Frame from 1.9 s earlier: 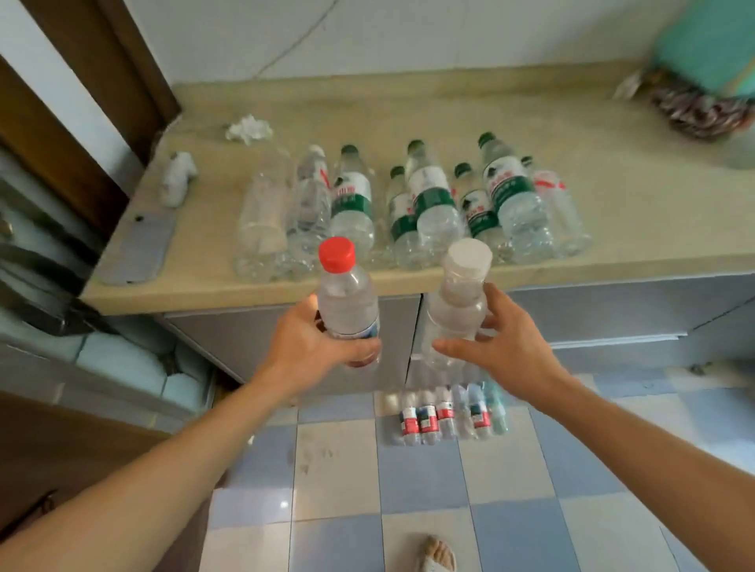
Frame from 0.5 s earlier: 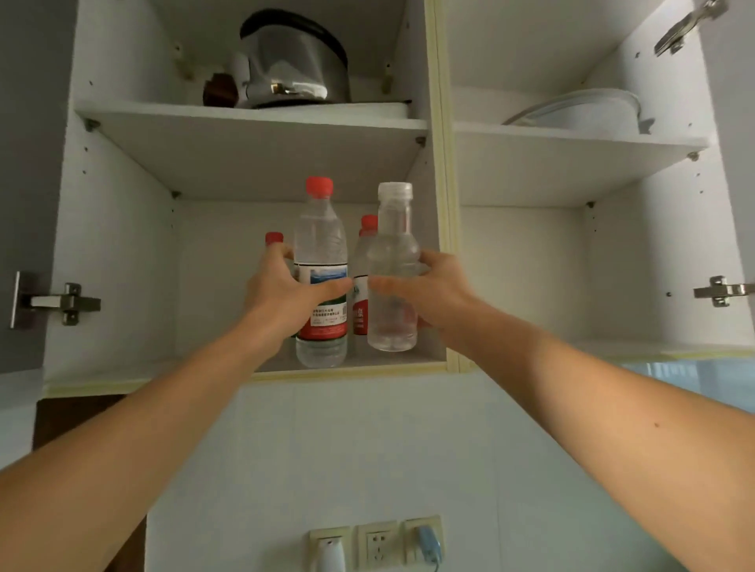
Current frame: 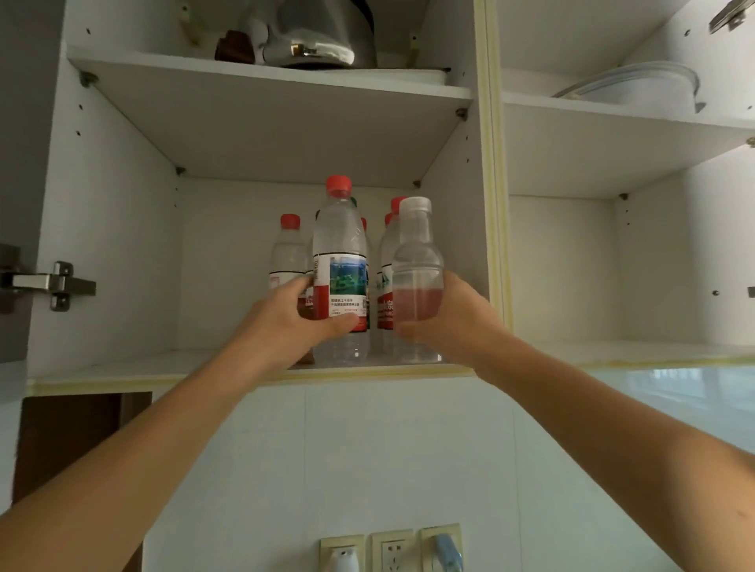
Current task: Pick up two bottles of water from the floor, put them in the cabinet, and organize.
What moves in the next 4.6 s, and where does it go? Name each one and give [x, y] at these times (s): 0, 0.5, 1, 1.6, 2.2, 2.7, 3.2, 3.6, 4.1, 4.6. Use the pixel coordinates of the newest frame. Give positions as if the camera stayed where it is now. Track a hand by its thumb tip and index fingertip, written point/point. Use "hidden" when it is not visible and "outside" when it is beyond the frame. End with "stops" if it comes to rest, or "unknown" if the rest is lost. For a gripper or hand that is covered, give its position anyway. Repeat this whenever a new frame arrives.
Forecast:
red-capped bottle with landscape label: [340, 274] [352, 278] [347, 272] [348, 273] [345, 273] [345, 276] [333, 277] [334, 277] [329, 277] [284, 276]
clear bottle with wide white cap: [416, 281] [411, 282] [408, 256] [409, 280] stops
red-capped bottle with red label: [289, 269] [289, 269] [289, 269] [289, 269] [261, 278] [236, 279] [201, 285] [190, 290] [172, 277] [172, 277]
left hand: [359, 312]/[339, 278] [374, 316]/[345, 288] [237, 325]/[215, 308] [246, 303]/[203, 272] [291, 301]/[264, 258] [270, 301]/[238, 230] [219, 313]/[228, 246] [184, 305]/[210, 259] [270, 263]/[248, 236] [297, 280]/[276, 210]
right hand: [387, 327]/[413, 292] [384, 336]/[423, 284] [341, 291]/[370, 230] [339, 313]/[366, 254] [331, 306]/[368, 256] [327, 309]/[375, 259] [315, 307]/[356, 271] [316, 310]/[358, 271] [309, 313]/[349, 271] [312, 298]/[318, 265]

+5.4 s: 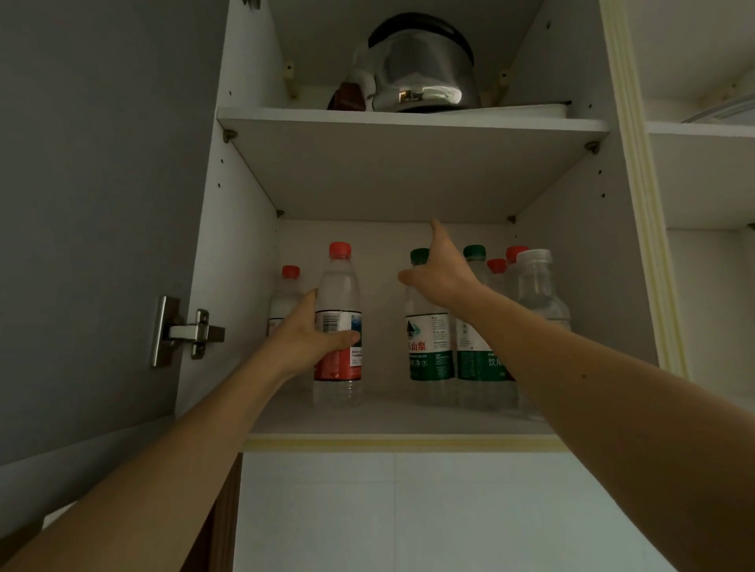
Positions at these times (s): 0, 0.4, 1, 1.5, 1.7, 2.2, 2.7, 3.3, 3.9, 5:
red-capped bottle with landscape label: [339, 327] [338, 327] [319, 327] [322, 331] [319, 331] [325, 333] [322, 332] [323, 331] [332, 324] [332, 324]
clear bottle with wide white cap: [540, 313] [540, 313] [540, 313] [540, 313] [540, 313] [540, 313] [540, 313] [540, 313] [540, 313] [541, 335]
green-capped bottle with green label: [427, 330] [420, 329] [381, 325] [380, 331] [380, 330] [377, 330] [363, 331] [357, 332] [375, 328] [375, 328]
green-capped bottle with green label: [480, 336] [480, 336] [480, 336] [480, 336] [480, 336] [480, 336] [480, 336] [480, 336] [480, 336] [448, 327]
left hand: [358, 337]/[341, 299] [357, 336]/[339, 296] [337, 340]/[315, 305] [335, 354]/[330, 266] [321, 364]/[330, 279] [325, 363]/[330, 283] [317, 355]/[325, 284] [315, 357]/[324, 286] [401, 317]/[387, 271] [463, 330]/[436, 279]
right hand: [396, 274]/[436, 218] [396, 318]/[409, 252] [367, 323]/[384, 290] [369, 369]/[380, 331] [370, 368]/[381, 332] [372, 366]/[380, 333] [361, 364]/[366, 350] [352, 364]/[367, 347] [472, 272]/[459, 264] [518, 340]/[555, 294]

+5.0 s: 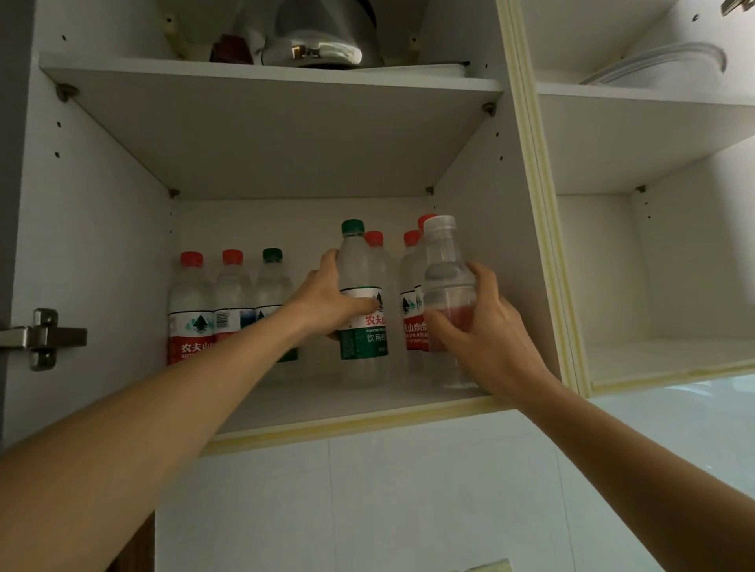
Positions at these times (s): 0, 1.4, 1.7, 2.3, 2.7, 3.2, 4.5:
clear bottle with wide white cap: [449, 303] [449, 302] [450, 303] [451, 303] [453, 304] [443, 304] [256, 311]
green-capped bottle with green label: [360, 304] [314, 311] stops
red-capped bottle without label: [382, 289] [382, 289] [382, 306] [351, 312] stops
red-capped bottle with red label: [423, 265] [423, 265] [423, 265] [423, 265] [423, 265] hidden [439, 298]
left hand: [378, 306]/[350, 255] [392, 282]/[368, 232] [396, 308]/[370, 226] [365, 310]/[362, 267] [406, 247]/[388, 242] [464, 296]/[429, 261] [395, 249]/[385, 231]
right hand: [426, 310]/[461, 261] [427, 311]/[461, 260] [427, 312]/[460, 260] [429, 308]/[460, 277] [475, 267]/[444, 295] [490, 284]/[450, 305] [427, 328]/[440, 299]

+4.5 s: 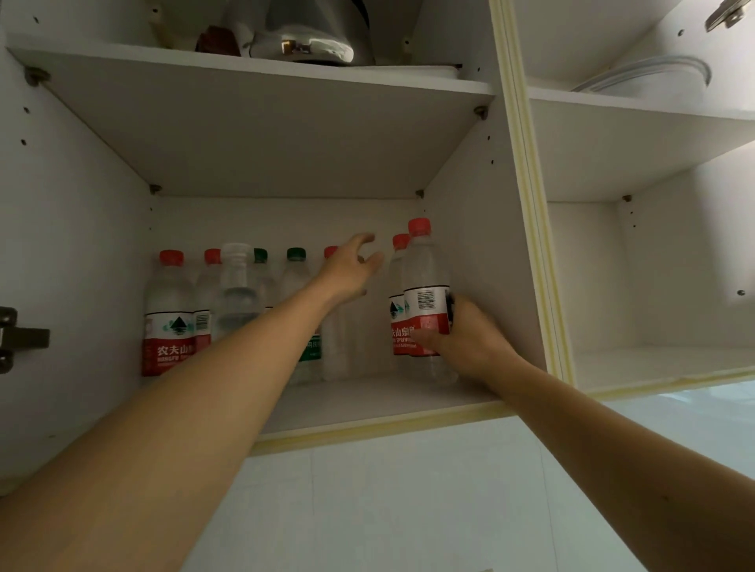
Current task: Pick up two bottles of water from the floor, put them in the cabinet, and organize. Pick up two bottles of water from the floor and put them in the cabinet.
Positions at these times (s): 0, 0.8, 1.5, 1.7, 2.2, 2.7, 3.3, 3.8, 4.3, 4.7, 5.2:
red-capped bottle with red label: [400, 307] [377, 311] [369, 310] [371, 309] [370, 311] [372, 312] [379, 310] [379, 310] hidden hidden hidden
red-capped bottle with red label: [427, 302] [430, 303] [414, 304] [415, 305] [407, 307] [405, 309] [413, 307] [413, 307] hidden hidden hidden
left hand: [382, 252]/[373, 233] [388, 277]/[367, 248] [383, 330]/[384, 246] [386, 333]/[385, 251] [384, 330]/[379, 258] [379, 328]/[376, 262] [361, 283]/[352, 268] [470, 372]/[487, 423] unknown
right hand: [414, 333]/[427, 303] [414, 334]/[433, 308] [408, 345]/[420, 262] [437, 342]/[411, 257] [422, 355]/[404, 263] [417, 352]/[403, 263] [398, 323]/[409, 286] [685, 500]/outside unknown

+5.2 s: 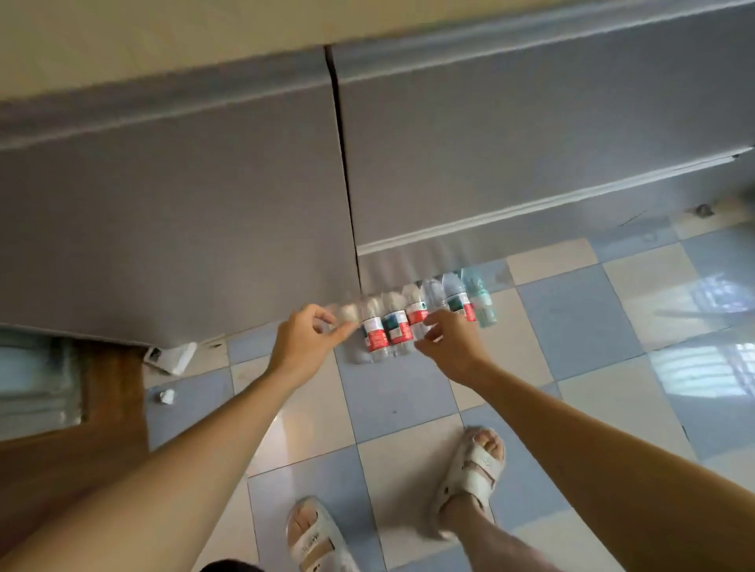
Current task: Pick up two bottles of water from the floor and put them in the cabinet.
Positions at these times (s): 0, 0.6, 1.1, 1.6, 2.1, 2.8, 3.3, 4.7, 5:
red-capped bottle with red label: [375, 330] [375, 330] [375, 345] [367, 357] [360, 353] [356, 352] [353, 344] hidden hidden
red-capped bottle with landscape label: [398, 324] [398, 324] [387, 343] [382, 356] [378, 348] [375, 339] [379, 329] hidden hidden
left hand: [354, 321]/[333, 324] [374, 319]/[351, 310] [378, 343]/[360, 334] [366, 324]/[354, 315] [355, 325]/[352, 303] [362, 343]/[342, 316] [365, 342]/[345, 327] unknown
right hand: [418, 342]/[425, 332] [395, 315]/[398, 297] [391, 347]/[397, 333] [372, 322]/[378, 321] [375, 316]/[382, 303] [375, 333]/[385, 305] [371, 337]/[380, 314] unknown

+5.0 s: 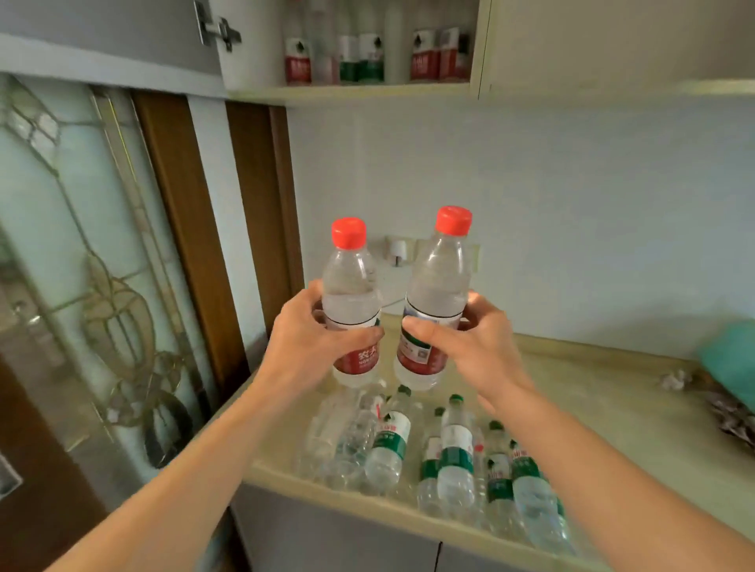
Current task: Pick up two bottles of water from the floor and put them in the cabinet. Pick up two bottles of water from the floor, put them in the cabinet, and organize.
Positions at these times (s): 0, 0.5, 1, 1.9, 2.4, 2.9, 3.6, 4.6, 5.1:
red-capped bottle with red label: [352, 307] [297, 22] [337, 3] [358, 26] [360, 37] [360, 37] hidden hidden hidden
red-capped bottle with landscape label: [434, 302] [410, 3] outside [401, 21] [400, 34] [400, 34] hidden hidden hidden
left hand: [380, 332]/[355, 287] [331, 44]/[307, 10] [361, 7]/outside [375, 27]/[365, 23] outside [444, 195]/[428, 228] [460, 559]/outside outside outside
right hand: [408, 325]/[426, 298] [373, 35]/[404, 18] [372, 9]/outside [380, 24]/[406, 30] [413, 28]/[420, 51] [485, 247]/[518, 272] outside outside outside

